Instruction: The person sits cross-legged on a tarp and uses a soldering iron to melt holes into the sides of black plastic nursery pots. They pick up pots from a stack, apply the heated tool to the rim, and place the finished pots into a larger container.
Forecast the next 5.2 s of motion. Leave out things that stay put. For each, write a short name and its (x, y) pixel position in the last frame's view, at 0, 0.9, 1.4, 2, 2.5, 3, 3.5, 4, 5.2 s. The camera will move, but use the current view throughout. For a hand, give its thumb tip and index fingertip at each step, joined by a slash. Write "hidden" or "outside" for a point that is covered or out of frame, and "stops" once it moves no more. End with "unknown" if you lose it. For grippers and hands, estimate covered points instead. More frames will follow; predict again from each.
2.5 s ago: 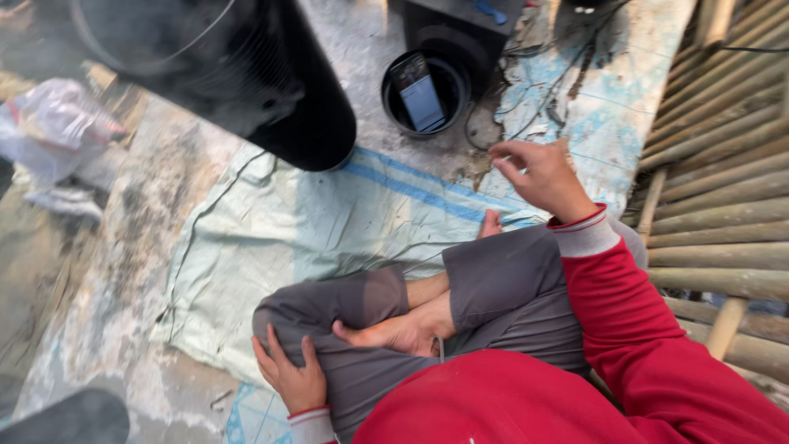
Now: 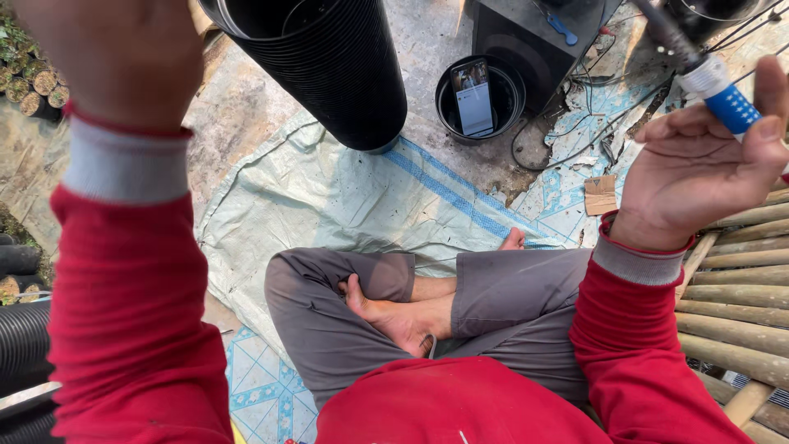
white and blue soldering iron: (715, 86) (575, 115) (565, 123) (518, 135) (521, 134) (489, 157) (474, 167) (470, 167) (459, 164)
small bunch of nested black pots: hidden (424, 211) (443, 217) (429, 201) (435, 197) (431, 195) stops
right hand: (777, 133)/(749, 88) (609, 126)/(581, 99) (575, 117)/(564, 105) (501, 125)/(501, 128) (500, 128)/(503, 131) (461, 155)/(472, 156) (451, 161)/(461, 163) (449, 162)/(458, 163) (435, 164)/(447, 164)

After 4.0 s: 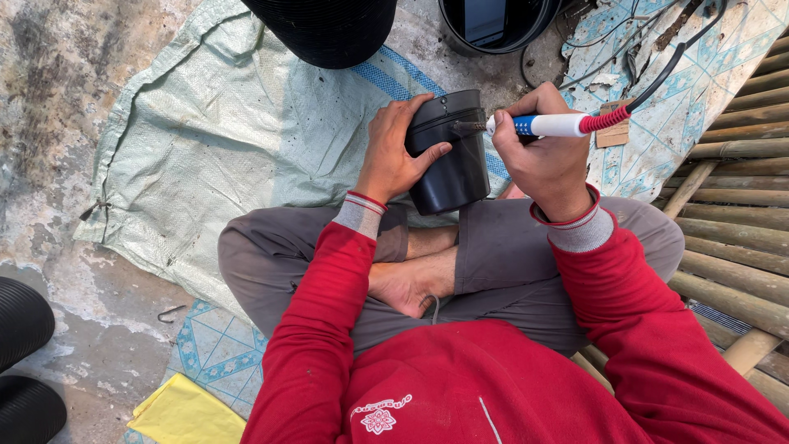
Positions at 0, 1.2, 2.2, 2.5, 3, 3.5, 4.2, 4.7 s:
white and blue soldering iron: (533, 125) (523, 124) (627, 76) (560, 85) (510, 116) (525, 110) (674, 108) (652, 113)
small bunch of nested black pots: (446, 153) (447, 157) (462, 175) (469, 179) (461, 199) (463, 189) (456, 166) (466, 160)
left hand: (452, 149)/(430, 94) (455, 154)/(434, 99) (433, 186)/(416, 121) (388, 181)/(388, 104) (441, 158)/(428, 160) (417, 145)/(405, 166) (428, 110)/(417, 131) (443, 101)/(430, 124)
right hand: (498, 114)/(514, 118) (482, 121)/(502, 123) (604, 57)/(594, 58) (574, 68)/(549, 71) (486, 105)/(487, 106) (506, 97)/(508, 92) (655, 91)/(644, 96) (625, 96)/(622, 103)

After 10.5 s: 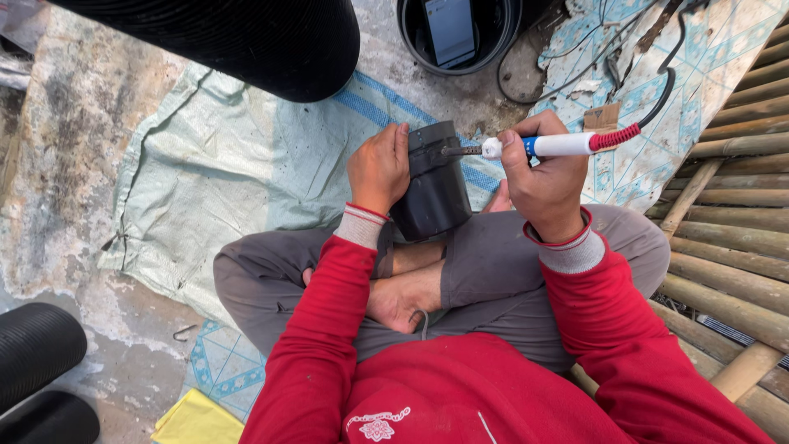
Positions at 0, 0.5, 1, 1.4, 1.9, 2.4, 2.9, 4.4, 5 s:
white and blue soldering iron: (539, 146) (516, 150) (497, 157) (478, 164) (475, 165) (585, 107) (521, 132) (560, 135) (560, 139)
small bunch of nested black pots: (429, 181) (429, 181) (428, 182) (427, 185) (426, 187) (427, 210) (443, 256) (431, 183) (432, 179)
left hand: (405, 125)/(397, 147) (405, 124)/(397, 147) (405, 127)/(397, 148) (402, 130)/(395, 149) (404, 132)/(397, 152) (369, 151)/(367, 175) (333, 187)/(378, 186) (401, 131)/(397, 149) (406, 121)/(401, 146)
right hand: (506, 132)/(511, 141) (486, 138)/(495, 146) (465, 148)/(475, 151) (447, 160)/(463, 161) (447, 161)/(460, 162) (574, 92)/(561, 94) (540, 119)/(511, 123) (539, 121)/(536, 124) (535, 126)/(532, 130)

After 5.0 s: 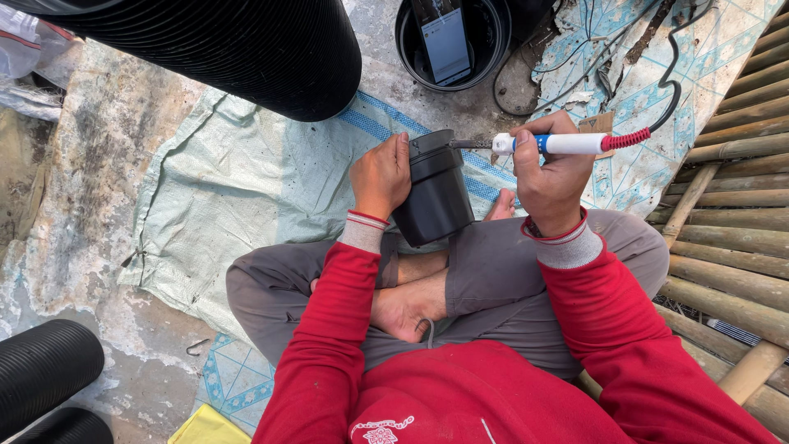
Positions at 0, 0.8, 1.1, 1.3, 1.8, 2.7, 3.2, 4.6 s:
white and blue soldering iron: (546, 143) (544, 143) (545, 143) (544, 142) (531, 149) (508, 154) (481, 157) (539, 126)
small bunch of nested black pots: (432, 187) (432, 187) (432, 187) (432, 187) (432, 187) (435, 187) (432, 189) (458, 226)
left hand: (405, 134)/(401, 157) (406, 134)/(401, 159) (406, 134)/(401, 158) (406, 134)/(402, 157) (406, 133)/(403, 153) (411, 133)/(407, 155) (409, 136)/(404, 156) (400, 199)/(420, 170)
right hand: (523, 132)/(520, 136) (521, 131)/(518, 137) (522, 132)/(519, 138) (521, 131)/(519, 137) (508, 140)/(507, 143) (478, 146)/(484, 153) (454, 155)/(465, 157) (532, 114)/(520, 117)

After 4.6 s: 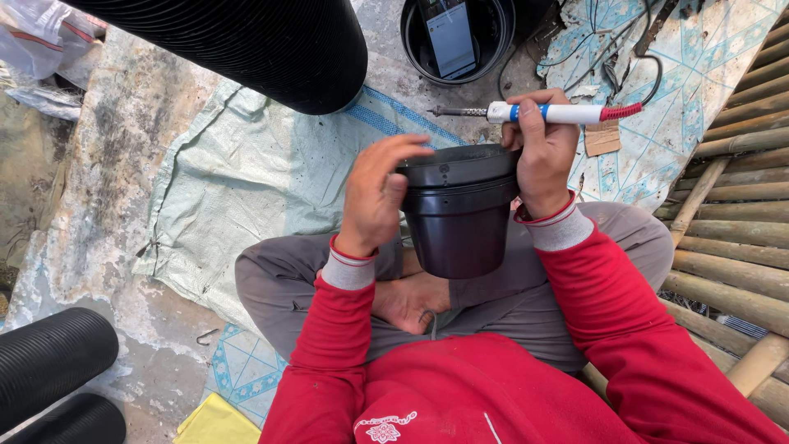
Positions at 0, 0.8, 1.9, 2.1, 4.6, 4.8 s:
white and blue soldering iron: (538, 112) (602, 87) (601, 94) (595, 93) (588, 96) (585, 94)
small bunch of nested black pots: (457, 210) (199, 169) (251, 218) (216, 209) (176, 182) (176, 182)
left hand: (399, 179)/(420, 154) (235, 193)/(218, 192) (307, 235)/(289, 222) (279, 235)/(265, 225) (143, 10)/outside unknown
right hand: (530, 100)/(519, 104) (613, 74)/(589, 78) (612, 77)/(588, 81) (608, 79)/(585, 82) (591, 81)/(569, 87) (589, 81)/(566, 86)

